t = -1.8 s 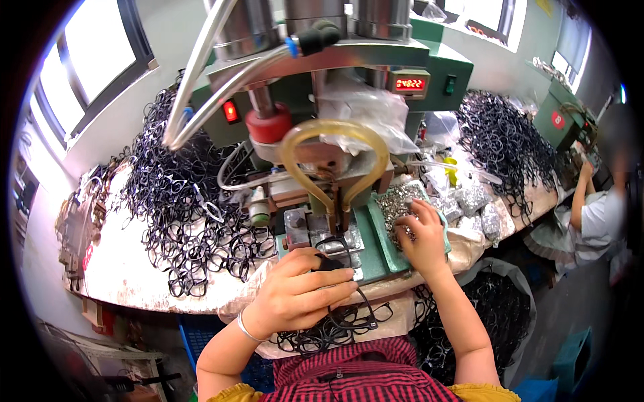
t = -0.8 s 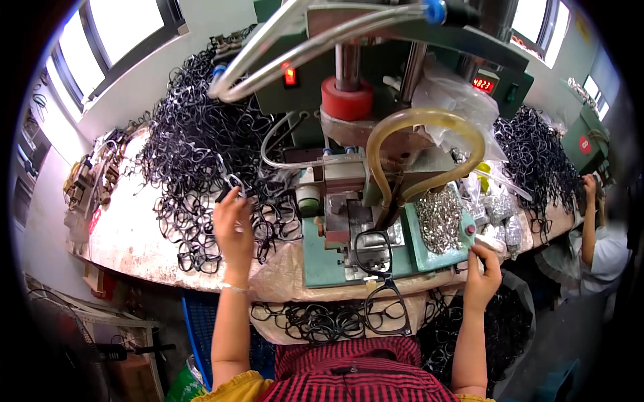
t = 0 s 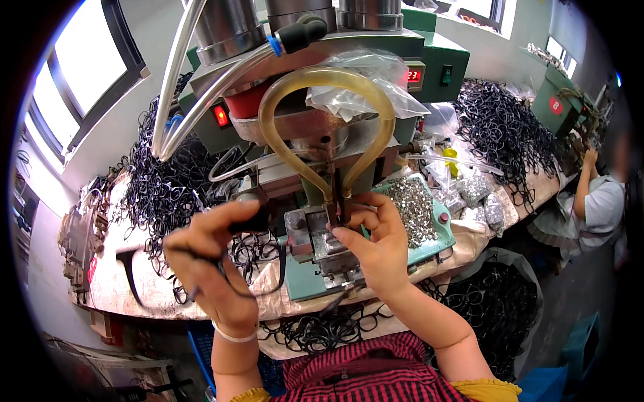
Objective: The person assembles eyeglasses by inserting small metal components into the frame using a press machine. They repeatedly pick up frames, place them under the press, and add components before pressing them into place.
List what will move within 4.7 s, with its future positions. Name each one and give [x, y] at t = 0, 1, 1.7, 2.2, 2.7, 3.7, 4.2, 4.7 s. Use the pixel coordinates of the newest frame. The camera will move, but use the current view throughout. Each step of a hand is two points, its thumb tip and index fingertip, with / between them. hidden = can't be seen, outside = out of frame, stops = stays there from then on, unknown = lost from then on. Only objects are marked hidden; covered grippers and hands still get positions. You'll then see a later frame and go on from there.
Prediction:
black eyeglass frame: [201, 271] [344, 287] [347, 286] [347, 286] [347, 286] hidden hidden hidden
black eyeglass frame: hidden hidden hidden hidden hidden [345, 282] [365, 281] [365, 281]
left hand: [187, 269]/[217, 257] [350, 270]/[357, 289] [174, 280]/[161, 277] [195, 252]/[188, 249] [200, 219]/[199, 219] [356, 266]/[363, 281] [203, 296]/[204, 297] [219, 256]/[220, 252]
right hand: [340, 233]/[355, 199] [396, 215]/[398, 195] [441, 212]/[437, 207] [446, 233]/[446, 228] [354, 222]/[361, 205] [402, 225]/[404, 217] [433, 211]/[433, 207] [439, 230]/[441, 226]

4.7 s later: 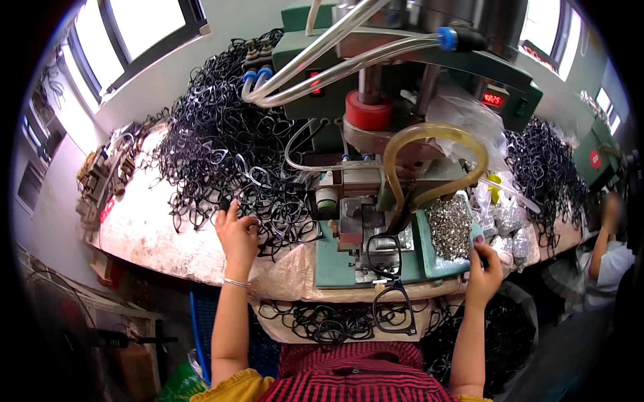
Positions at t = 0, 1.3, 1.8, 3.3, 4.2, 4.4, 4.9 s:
black eyeglass frame: hidden hidden hidden [221, 210] [300, 204] [366, 268] [388, 281]
left hand: [249, 224]/[251, 220] [380, 294]/[390, 288] [290, 301]/[291, 293] [199, 201]/[211, 203] [313, 220]/[318, 216] [370, 285]/[375, 277] [364, 315]/[373, 292]
right hand: [472, 252]/[475, 248] [447, 237]/[453, 227] [478, 239]/[475, 234] [395, 228]/[407, 202] [391, 233]/[416, 194] [414, 239]/[427, 205] [449, 238]/[453, 234]

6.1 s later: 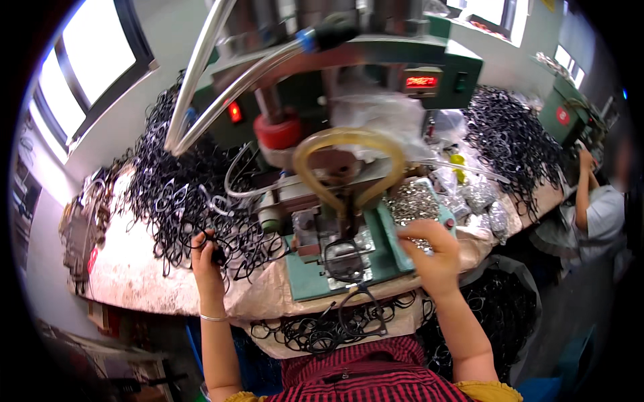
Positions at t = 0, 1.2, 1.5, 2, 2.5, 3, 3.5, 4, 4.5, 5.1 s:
black eyeglass frame: [209, 241] [357, 285] [355, 286] [355, 286] [355, 286] hidden hidden hidden hidden hidden
black eyeglass frame: hidden hidden hidden hidden hidden [235, 226] [353, 287] stops
left hand: [208, 244]/[208, 234] [355, 300]/[362, 287] [213, 292]/[212, 287] [207, 235]/[209, 234] [214, 234]/[216, 236] [263, 237]/[262, 227] [355, 298]/[363, 286] [192, 294]/[186, 287] [241, 234]/[235, 239] [250, 258]/[249, 268]
right hand: [403, 243]/[404, 234] [422, 224]/[426, 218] [433, 224]/[429, 221] [451, 235]/[451, 228] [376, 226]/[378, 212] [355, 237]/[365, 204] [411, 230]/[414, 224] [444, 220]/[442, 215] [438, 232]/[440, 226] [359, 231]/[370, 207]

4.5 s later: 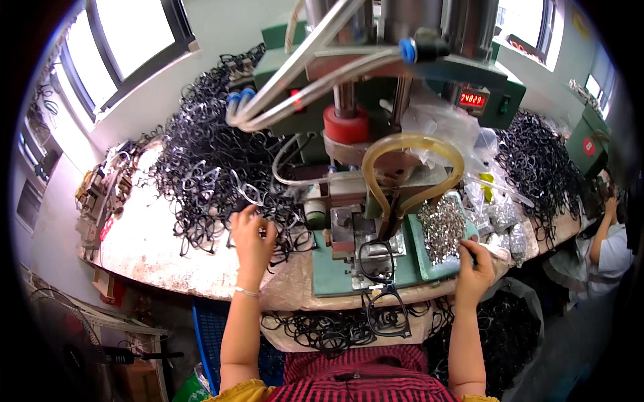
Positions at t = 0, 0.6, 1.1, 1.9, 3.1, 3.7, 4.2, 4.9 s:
black eyeglass frame: hidden [286, 235] [381, 279] [382, 289] [382, 289] hidden hidden hidden
clear eyeglass frame: [247, 189] [247, 189] [247, 189] [247, 189] [258, 210] [286, 246] [314, 254] [384, 287]
left hand: [270, 222]/[263, 226] [282, 247]/[279, 256] [414, 320]/[396, 318] [199, 257]/[198, 253] [241, 195]/[245, 197] [280, 261]/[278, 239] [308, 259]/[309, 254] [369, 292]/[378, 287]
right hand: [463, 247]/[465, 242] [394, 234]/[407, 213] [426, 238]/[430, 221] [469, 238]/[467, 231] [397, 230]/[411, 208] [442, 226]/[443, 222] [427, 219]/[427, 214] [415, 249]/[418, 221]

